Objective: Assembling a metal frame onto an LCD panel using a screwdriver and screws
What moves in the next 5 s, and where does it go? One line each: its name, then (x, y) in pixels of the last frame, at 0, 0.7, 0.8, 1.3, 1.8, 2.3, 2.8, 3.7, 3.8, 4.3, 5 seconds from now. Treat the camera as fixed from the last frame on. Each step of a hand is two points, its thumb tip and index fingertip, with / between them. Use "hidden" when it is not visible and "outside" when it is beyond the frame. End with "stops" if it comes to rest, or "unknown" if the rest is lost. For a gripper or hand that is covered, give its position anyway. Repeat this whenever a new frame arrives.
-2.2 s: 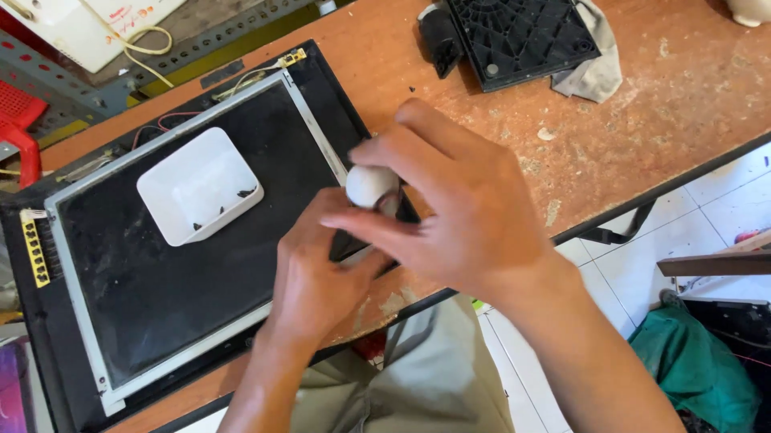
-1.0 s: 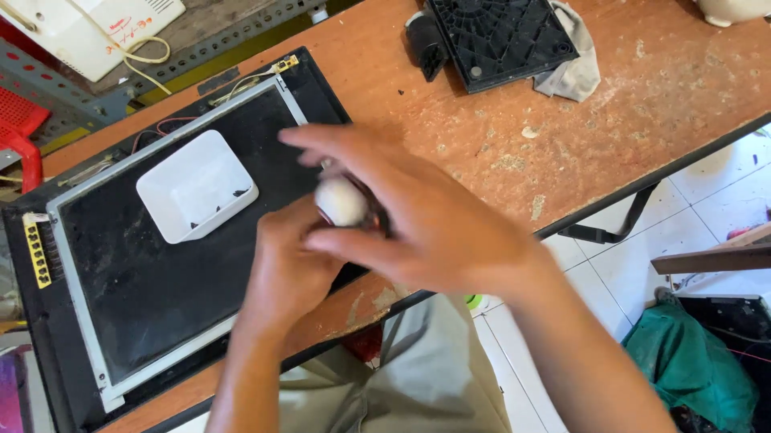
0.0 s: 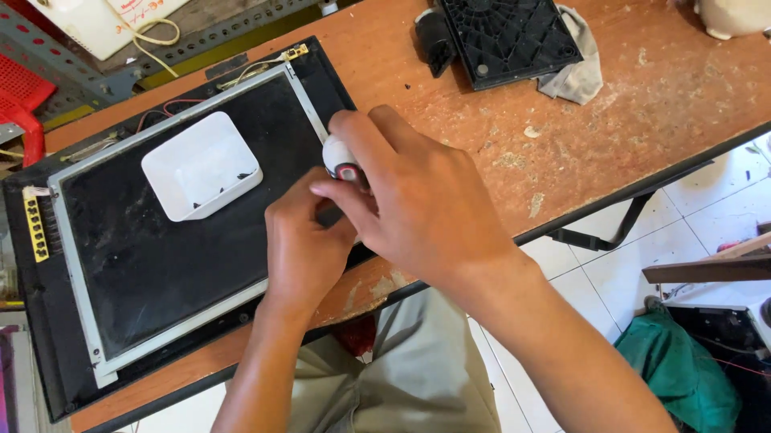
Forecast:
screwdriver with stars-and-stripes handle: (345, 166) (338, 161) (331, 162) (339, 158) (338, 159) (456, 64) (365, 77) (364, 90) stops
left hand: (355, 201)/(347, 204) (364, 200)/(359, 193) (348, 201)/(332, 207) (355, 201)/(351, 192) (341, 201)/(345, 200) (257, 214)/(274, 203) (268, 68)/(254, 66) (307, 72)/(285, 70) (308, 74)/(286, 64) (272, 57)/(285, 50) (298, 77)/(302, 53)
right hand: (325, 183)/(348, 146) (346, 184)/(318, 135) (347, 187)/(324, 141) (342, 182)/(329, 129) (328, 188)/(320, 135) (492, 31)/outside (360, 96)/(371, 76) (361, 103)/(371, 88) (361, 101)/(371, 87) (364, 104)/(372, 86) (366, 106)/(370, 83)

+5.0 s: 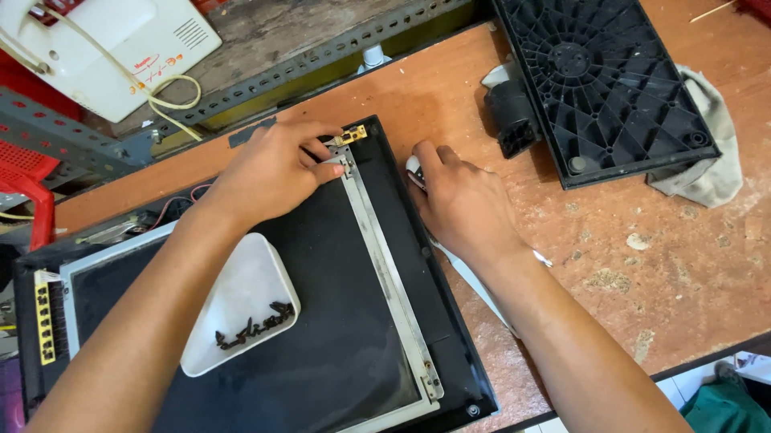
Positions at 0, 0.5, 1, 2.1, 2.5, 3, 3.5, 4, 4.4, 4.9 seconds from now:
left hand: (335, 169)/(340, 132) (334, 170)/(342, 136) (352, 185)/(345, 151) (431, 401)/(424, 353) (426, 390)/(419, 362) (422, 406)/(420, 329) (422, 384)/(421, 352) (402, 411)/(407, 353) (404, 407)/(412, 342) (405, 407)/(412, 342)

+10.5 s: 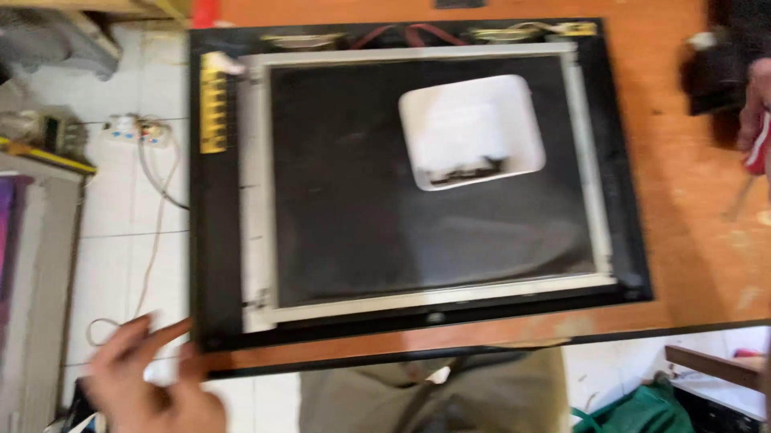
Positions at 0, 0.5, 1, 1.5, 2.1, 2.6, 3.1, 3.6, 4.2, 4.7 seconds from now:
screwdriver with stars-and-stripes handle: (757, 154) outside outside outside outside (746, 242) outside outside outside (745, 222)
left hand: (186, 338)/(182, 320) (548, 266)/(549, 240) (572, 265)/(559, 233) (568, 271)/(555, 235) (569, 268)/(556, 236) (569, 268)/(558, 232) (570, 274)/(559, 235) (568, 275)/(563, 238) (568, 276)/(566, 237) (697, 247)/(664, 229)
right hand: (763, 77)/(748, 83) outside outside outside outside (739, 228)/(710, 225) outside outside outside outside

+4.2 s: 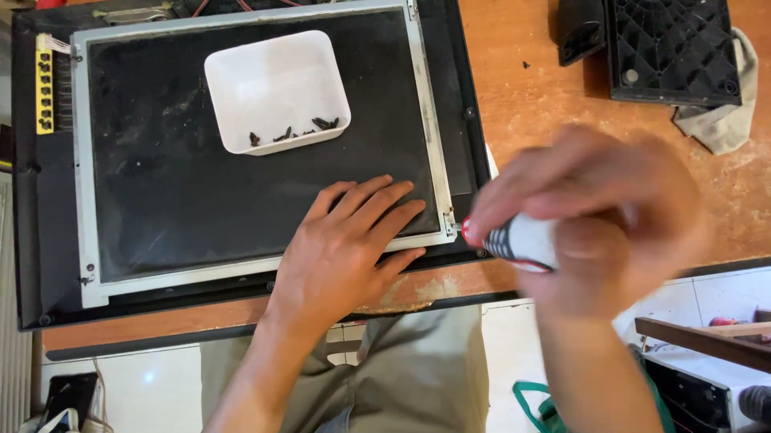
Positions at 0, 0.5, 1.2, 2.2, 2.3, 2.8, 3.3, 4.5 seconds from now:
screwdriver with stars-and-stripes handle: (506, 238) (505, 182) (511, 167) (466, 171) (413, 147) (464, 179) (493, 187) (481, 187)
left hand: (421, 245)/(417, 208) (508, 215)/(475, 196) (522, 212)/(485, 174) (517, 187)/(438, 162) (489, 157)/(405, 114) (515, 201)/(451, 154) (523, 204)/(476, 174) (515, 197)/(465, 167)
right hand: (576, 213)/(525, 207) (480, 206)/(529, 131) (509, 185)/(507, 128) (544, 187)/(539, 160) (508, 208)/(496, 195) (498, 226)/(492, 214) (508, 219)/(499, 213) (500, 218)/(484, 210)

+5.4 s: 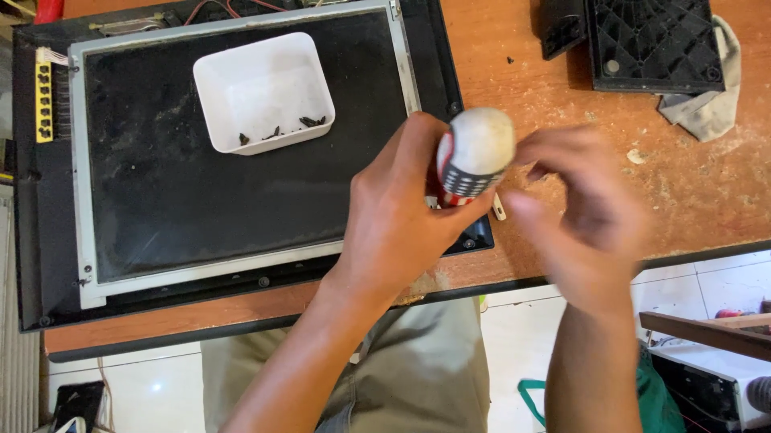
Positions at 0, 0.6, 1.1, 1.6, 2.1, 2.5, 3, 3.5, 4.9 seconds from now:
screwdriver with stars-and-stripes handle: (467, 172) (483, 158) (481, 167) (501, 163) (415, 134) (353, 122) (388, 178) (419, 252) (365, 255)
long flat metal bracket strip: (412, 87) (412, 87) (412, 87) (412, 87) (412, 87) (412, 87) (412, 87) (426, 109) (565, 132)
small black screw: hidden hidden hidden hidden hidden (441, 212) (518, 167) hidden (516, 176)
left hand: (496, 184)/(448, 161) (491, 198)/(470, 159) (508, 206)/(478, 122) (501, 208)/(485, 160) (472, 170)/(443, 130) (417, 137)/(388, 110) (403, 207)/(382, 200) (403, 255)/(430, 230) (344, 248)/(353, 242)
right hand: (518, 200)/(524, 169) (475, 180)/(511, 120) (505, 172)/(522, 100) (503, 185)/(529, 119) (493, 212)/(468, 172) (444, 225)/(440, 215) (529, 171)/(521, 151) (449, 228)/(443, 215) (685, 169)/(689, 182)

